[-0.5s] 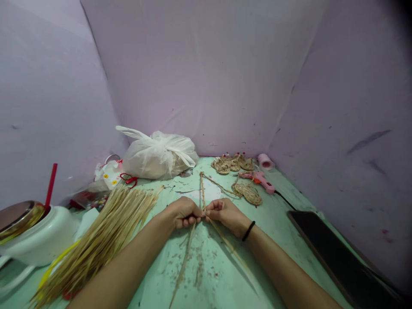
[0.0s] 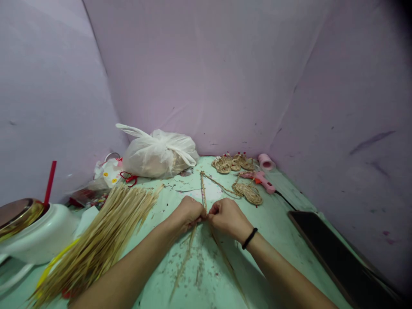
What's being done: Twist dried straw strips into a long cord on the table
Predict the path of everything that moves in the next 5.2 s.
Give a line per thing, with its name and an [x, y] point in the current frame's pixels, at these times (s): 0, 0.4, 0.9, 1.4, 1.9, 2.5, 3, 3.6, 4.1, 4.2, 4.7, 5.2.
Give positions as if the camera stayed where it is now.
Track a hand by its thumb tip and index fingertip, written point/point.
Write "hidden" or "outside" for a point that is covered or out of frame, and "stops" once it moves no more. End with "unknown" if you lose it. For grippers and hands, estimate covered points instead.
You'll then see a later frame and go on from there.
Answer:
left hand: [204, 216]/[202, 217] [202, 215]/[200, 216] [202, 213]/[198, 215] [195, 218]/[195, 221] unknown
right hand: [212, 218]/[211, 222] [205, 221]/[206, 226] [203, 216]/[205, 220] [205, 217]/[207, 220] [206, 218]/[208, 220] [200, 220]/[204, 224] [211, 221]/[209, 227] [209, 211]/[211, 220] [206, 222]/[209, 226] [205, 223]/[208, 225] [202, 220]/[206, 223] [200, 220]/[206, 223]

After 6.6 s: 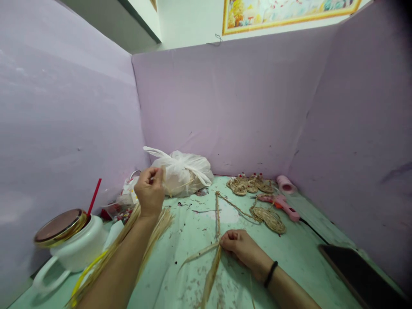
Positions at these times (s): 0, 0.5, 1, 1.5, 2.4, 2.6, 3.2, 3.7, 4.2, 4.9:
dried straw strip: [147, 197] [192, 259] [194, 262] [195, 271] [230, 284] [234, 284] [243, 285] [251, 286] [253, 288] [254, 299]
left hand: [160, 170]/[161, 171] [210, 236]/[213, 241] [216, 240]/[214, 243] [218, 242]/[216, 248] [218, 245]/[220, 246] [220, 243]/[219, 242] [223, 244]/[223, 249] [224, 243]/[220, 245] [221, 243]/[218, 247] [221, 243]/[215, 241]
right hand: [220, 245]/[225, 248] [223, 245]/[225, 248] [223, 244]/[224, 246] [223, 244]/[224, 246] [224, 245]/[223, 244] [223, 243]/[223, 243] [223, 241]/[225, 244] [225, 246]/[224, 245] [226, 245]/[226, 246] [227, 254]/[224, 259]

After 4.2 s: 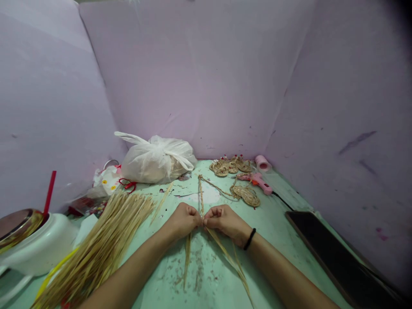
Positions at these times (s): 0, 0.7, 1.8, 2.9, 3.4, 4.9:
dried straw strip: [229, 257] [228, 267] hidden hidden hidden hidden
left hand: [201, 224]/[198, 227] [200, 224]/[194, 223] [191, 231]/[193, 235] [200, 229]/[197, 231] [201, 226]/[198, 232] [205, 230]/[200, 239]
right hand: [206, 224]/[206, 225] [206, 233]/[203, 237] [201, 227]/[203, 230] [206, 229]/[204, 232] [206, 231]/[203, 237] [199, 229]/[202, 231]

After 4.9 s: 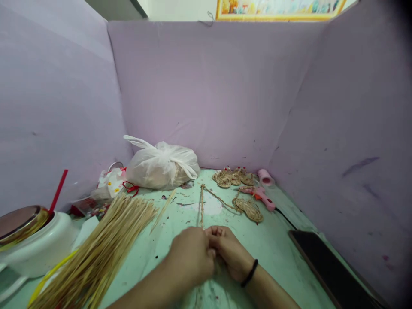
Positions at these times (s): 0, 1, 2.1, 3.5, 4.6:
braided straw cord: [202, 215] [203, 219] [201, 221] [203, 225] [202, 220]
left hand: [209, 242]/[203, 252] [200, 245]/[200, 252] [197, 254]/[196, 262] [202, 250]/[201, 254] [198, 252]/[206, 258]
right hand: [202, 241]/[205, 243] [209, 250]/[203, 256] [202, 245]/[205, 249] [213, 248]/[219, 264] [209, 205]/[211, 219]

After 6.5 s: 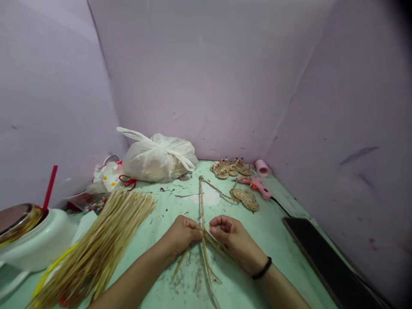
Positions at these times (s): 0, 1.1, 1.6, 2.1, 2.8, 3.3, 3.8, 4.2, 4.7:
dried straw strip: [220, 247] [215, 273] [198, 277] [189, 275] [188, 282] hidden hidden hidden hidden
left hand: [206, 234]/[198, 239] [206, 236]/[202, 242] [207, 235]/[203, 240] [209, 234]/[206, 243] [203, 239]/[201, 243] [203, 245]/[203, 250] [203, 225]/[204, 222] [207, 240]/[206, 245] [202, 242]/[199, 246]
right hand: [208, 229]/[212, 227] [210, 237]/[209, 242] [207, 234]/[212, 235] [204, 234]/[210, 236] [204, 236]/[208, 240] [204, 238]/[209, 239] [208, 236]/[211, 239] [204, 241]/[208, 238] [212, 243]/[213, 250]

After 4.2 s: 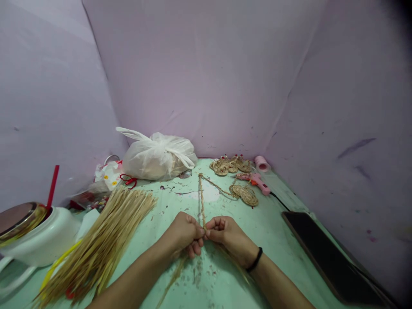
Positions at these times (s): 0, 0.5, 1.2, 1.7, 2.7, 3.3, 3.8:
left hand: [206, 234]/[205, 239] [201, 237]/[198, 240] [203, 236]/[202, 238] [194, 241]/[194, 251] [202, 239]/[199, 243] stops
right hand: [202, 235]/[207, 233] [211, 237]/[212, 244] [206, 227]/[207, 234] [206, 238]/[206, 239] [206, 238]/[207, 240] [205, 250]/[204, 260] [202, 236]/[205, 242]

